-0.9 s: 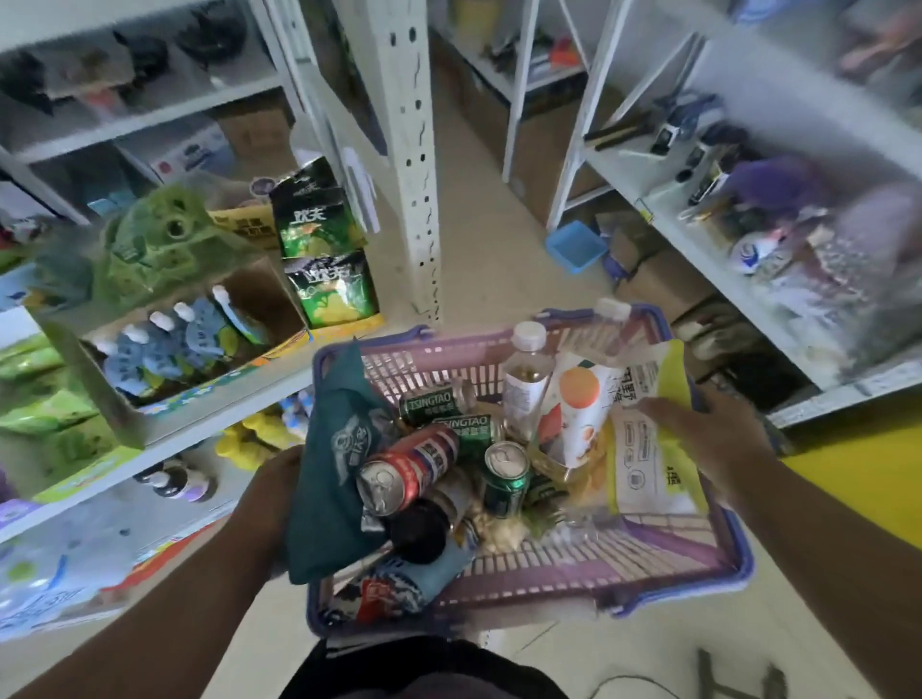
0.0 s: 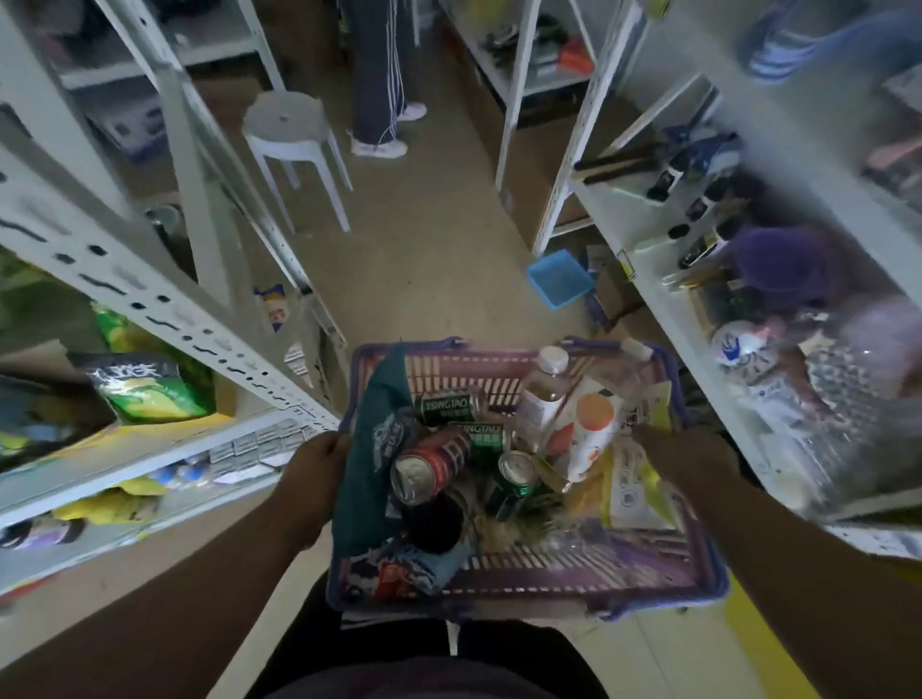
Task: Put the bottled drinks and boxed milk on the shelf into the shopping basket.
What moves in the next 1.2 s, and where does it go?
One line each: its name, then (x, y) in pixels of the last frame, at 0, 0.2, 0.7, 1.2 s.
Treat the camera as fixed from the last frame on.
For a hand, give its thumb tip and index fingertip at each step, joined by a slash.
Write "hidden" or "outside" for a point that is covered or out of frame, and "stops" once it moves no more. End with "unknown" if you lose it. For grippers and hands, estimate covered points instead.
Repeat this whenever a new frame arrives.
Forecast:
pink and purple shopping basket with groceries: (521, 476) (533, 421) (501, 305) (438, 272)
left hand: (354, 441)/(366, 459) (373, 425)/(387, 433) (371, 349)/(383, 354) (386, 375)/(399, 379)
right hand: (628, 425)/(668, 443) (615, 359)/(662, 365) (535, 239)/(575, 244) (433, 205)/(460, 183)

